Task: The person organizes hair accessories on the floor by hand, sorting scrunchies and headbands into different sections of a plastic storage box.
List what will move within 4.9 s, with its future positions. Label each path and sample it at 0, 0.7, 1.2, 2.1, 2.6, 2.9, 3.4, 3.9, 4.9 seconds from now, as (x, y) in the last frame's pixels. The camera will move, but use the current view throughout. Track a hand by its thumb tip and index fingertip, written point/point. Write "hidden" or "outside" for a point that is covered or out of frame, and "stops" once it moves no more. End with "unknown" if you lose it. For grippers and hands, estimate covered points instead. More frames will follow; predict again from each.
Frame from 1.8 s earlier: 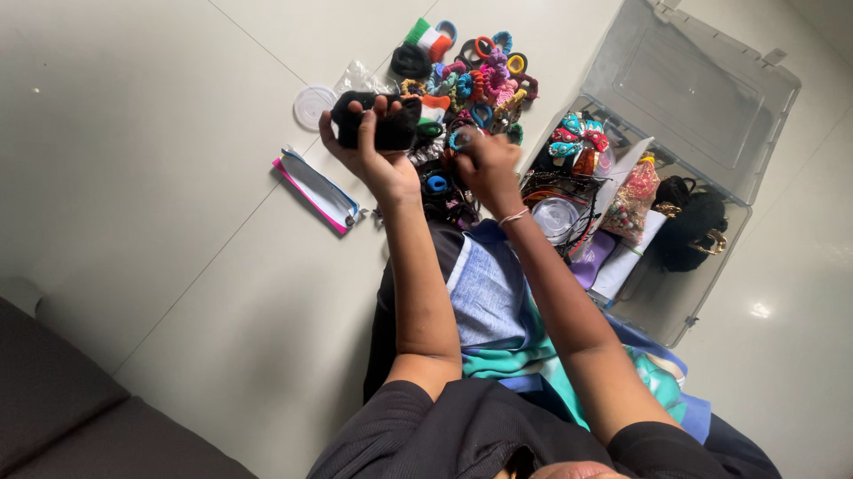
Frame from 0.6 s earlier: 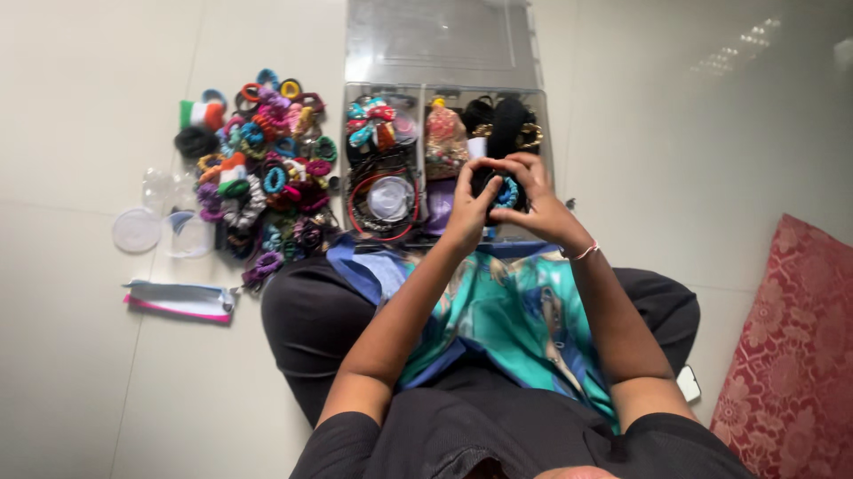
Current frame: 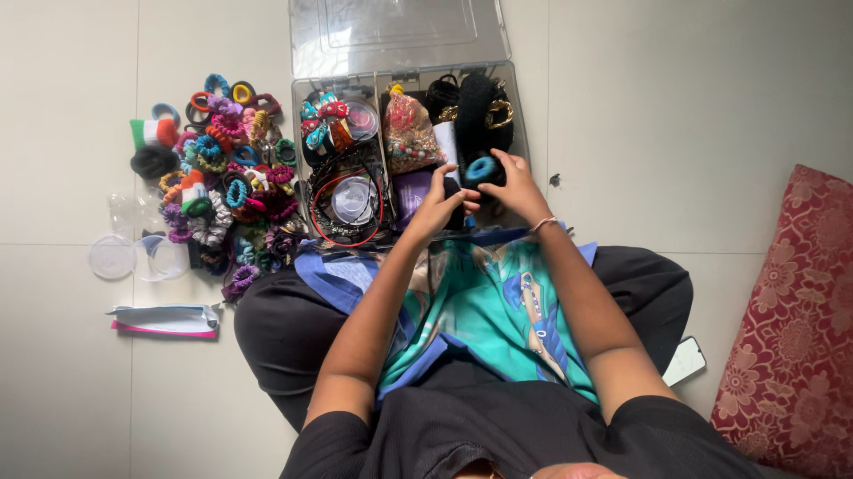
bundle of black hair bands: (484, 174) (481, 174) (486, 172) (471, 190) stops
small blue scrunchie: (480, 169) (473, 175) (467, 179) (464, 198) stops
orange, white and green hair band: (193, 190) (193, 190) (193, 190) (193, 190) (193, 190) (193, 190) (193, 190) (217, 183) (175, 180)
bunch of scrunchies with a silver satin one: (213, 220) (213, 220) (213, 220) (213, 220) (213, 220) (213, 220) (176, 221) (92, 343) (92, 343)
left hand: (463, 191)/(454, 166) (478, 216)/(501, 197) (468, 218)/(467, 217) (388, 175)/(405, 162) (89, 273)/(87, 248) (66, 287)/(65, 268) (85, 267)/(72, 258) (177, 203)/(174, 202) (123, 228)/(113, 211)
right hand: (481, 185)/(494, 148) (492, 168)/(492, 152) (467, 189)/(468, 159) (514, 138)/(504, 136) (409, 195)/(406, 189) (228, 248)/(190, 221) (234, 200)/(205, 186) (223, 225)/(191, 236) (127, 210)/(109, 188)

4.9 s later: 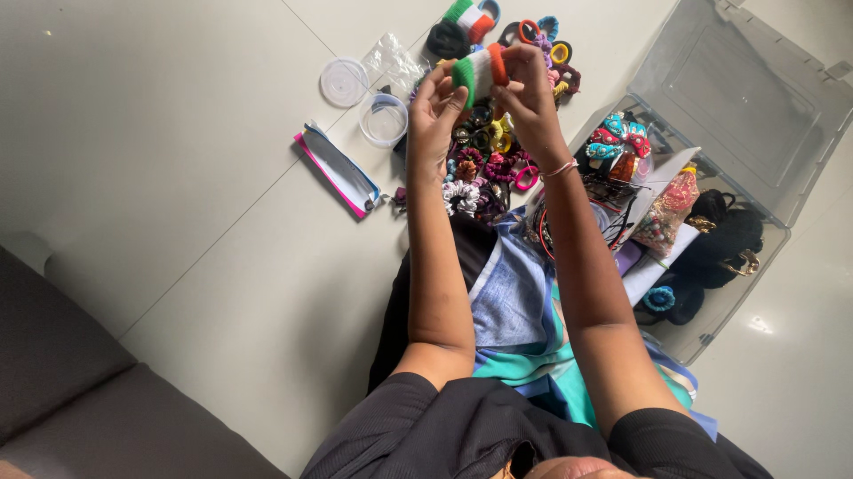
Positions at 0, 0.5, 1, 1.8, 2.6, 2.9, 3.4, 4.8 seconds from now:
orange, white and green hair band: (480, 75) (495, 96) (477, 107) (428, 109) (482, 123) (479, 126) (475, 130) (574, 146)
orange, white and green hair band: (469, 19) (469, 19) (469, 19) (472, 39) (510, 79) (499, 87) (506, 95) (642, 155)
left hand: (464, 89)/(457, 64) (482, 90)/(475, 82) (459, 102)/(459, 77) (428, 113)/(419, 92) (483, 104)/(470, 92) (484, 98)/(472, 95) (496, 110)/(497, 80) (576, 150)/(582, 122)
right hand: (493, 84)/(503, 57) (510, 100)/(526, 83) (509, 100)/(523, 94) (473, 48)/(480, 46) (542, 92)/(545, 93) (509, 95)/(520, 93) (508, 117)/(527, 76) (666, 142)/(663, 136)

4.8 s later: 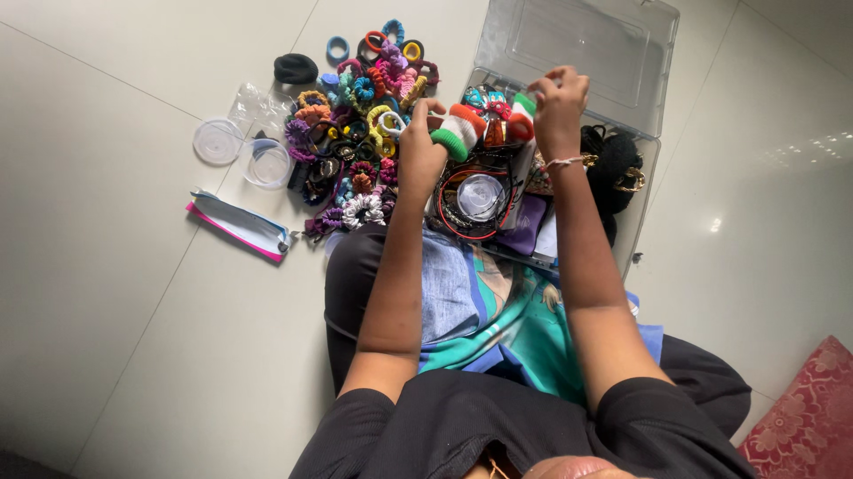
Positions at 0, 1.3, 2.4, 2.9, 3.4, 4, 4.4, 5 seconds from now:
bunch of thin red and black headbands: (475, 204) (480, 196) (484, 197) (489, 191) (535, 196) (555, 209) stops
left hand: (449, 137)/(442, 111) (469, 176)/(477, 142) (468, 160)/(476, 149) (491, 152)/(486, 139) (529, 172)/(530, 163) (547, 214)/(555, 174) (549, 207)/(552, 176) (561, 242)/(561, 195)
right hand: (534, 100)/(530, 96) (491, 233)/(498, 215) (510, 228)/(500, 219) (519, 223)/(507, 212) (559, 232)/(565, 228) (583, 246)/(575, 237) (585, 242)/(569, 238) (572, 245)/(591, 198)

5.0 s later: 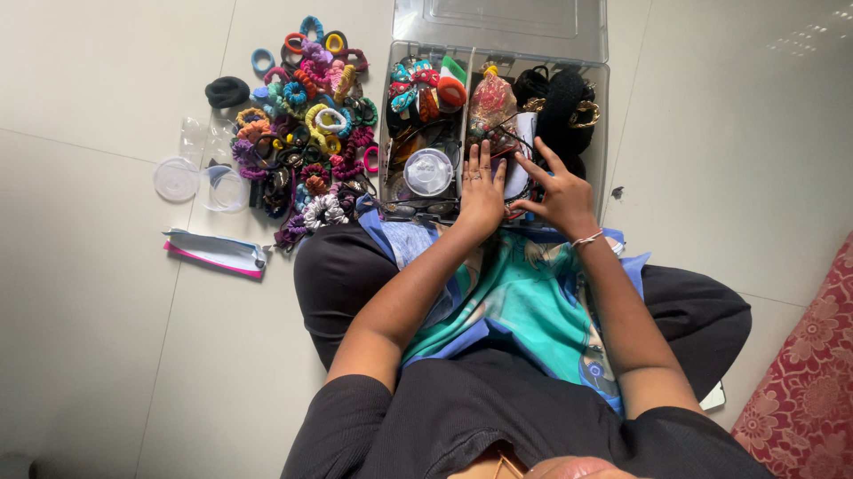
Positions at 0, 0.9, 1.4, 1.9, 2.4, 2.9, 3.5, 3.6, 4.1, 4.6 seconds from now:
orange, white and green hair band: hidden (563, 193) (553, 213) (554, 215) hidden hidden hidden (542, 219) stops
bunch of thin red and black headbands: (501, 170) (500, 176) (500, 178) (491, 187) stops
left hand: (514, 205)/(502, 158) (508, 195)/(513, 159) (516, 178)/(514, 157) (425, 118)/(422, 105) (246, 106)/(237, 96) (255, 108)/(247, 101) (382, 143)/(363, 142) (387, 152)/(371, 149) (381, 147)/(364, 148) (254, 112)/(222, 99)
right hand: (514, 209)/(517, 156) (569, 163)/(574, 153) (546, 198)/(553, 181) (557, 204)/(561, 198) (476, 116)/(474, 85) (473, 115)/(469, 84) (406, 106)/(409, 100) (398, 96)/(403, 78) (406, 82)/(451, 42) (335, 97)/(340, 56)

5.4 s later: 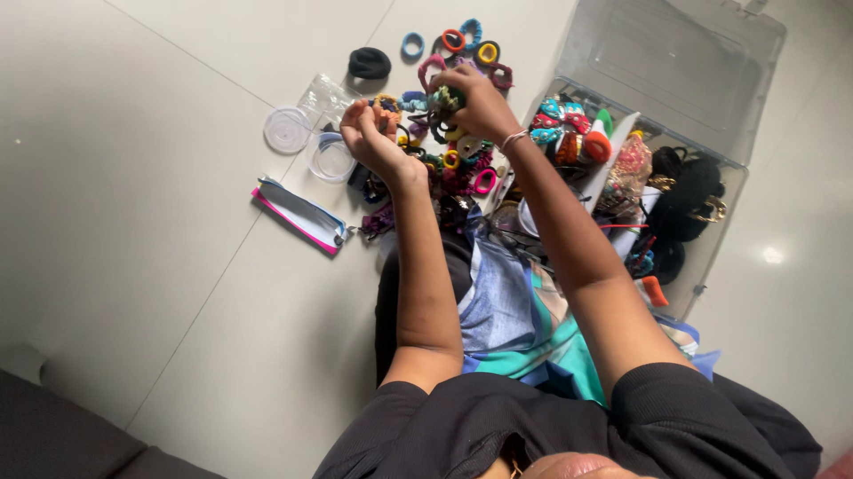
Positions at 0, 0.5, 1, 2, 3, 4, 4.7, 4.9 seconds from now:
bunch of multicolored scrunchies: (445, 102) (665, 183) (680, 251) (656, 244) (679, 244) (692, 247) (674, 225) (676, 223)
left hand: (364, 112)/(361, 104) (580, 126)/(579, 115) (669, 282)/(677, 268) (634, 304)/(671, 292) (653, 283)/(669, 279) (666, 288)/(667, 284) (642, 285)/(649, 275) (661, 297)/(665, 290)
right hand: (444, 119)/(431, 93) (686, 212)/(688, 177) (739, 256)/(740, 245) (689, 228)/(695, 219) (675, 286)/(680, 275) (694, 279)/(708, 263) (638, 250)/(634, 235) (633, 251)/(639, 246)

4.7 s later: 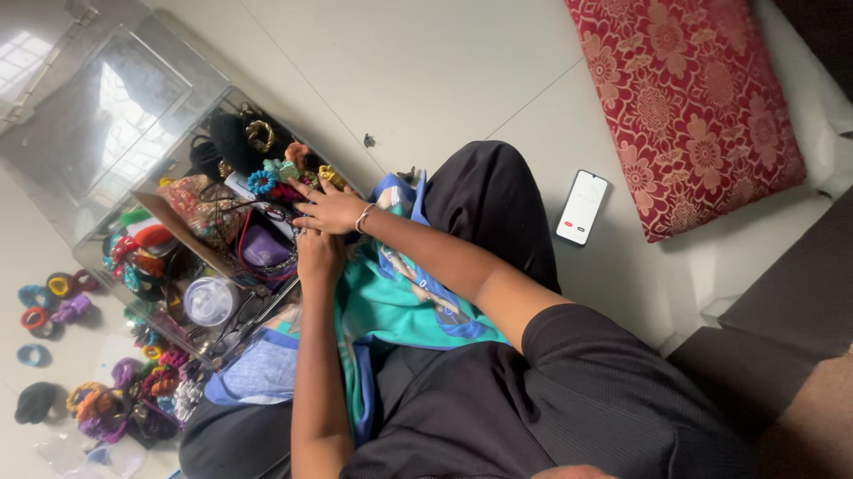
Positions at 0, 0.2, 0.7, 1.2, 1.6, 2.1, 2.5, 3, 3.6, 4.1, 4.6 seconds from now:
bunch of scrunchies with a silver satin one: (181, 391) (181, 391) (181, 391) (181, 391) (181, 391) (167, 380) (118, 398) (200, 206) (307, 170) (296, 203) (310, 191)
left hand: (338, 231)/(332, 218) (338, 236)/(334, 228) (261, 273)/(226, 245) (293, 281)/(245, 242) (283, 260)/(267, 232) (289, 260)/(264, 229) (294, 260)/(272, 236) (276, 237)/(245, 217) (272, 242)/(280, 231) (271, 232)/(278, 239) (287, 229)/(261, 223)
right hand: (297, 226)/(296, 209) (303, 224)/(310, 205) (310, 229)/(298, 200) (286, 239)/(279, 208) (78, 410)/(38, 399) (174, 408)/(137, 415) (94, 404)/(64, 415) (174, 208)/(149, 205) (306, 169)/(275, 162) (275, 180)/(258, 173) (276, 189)/(253, 163)

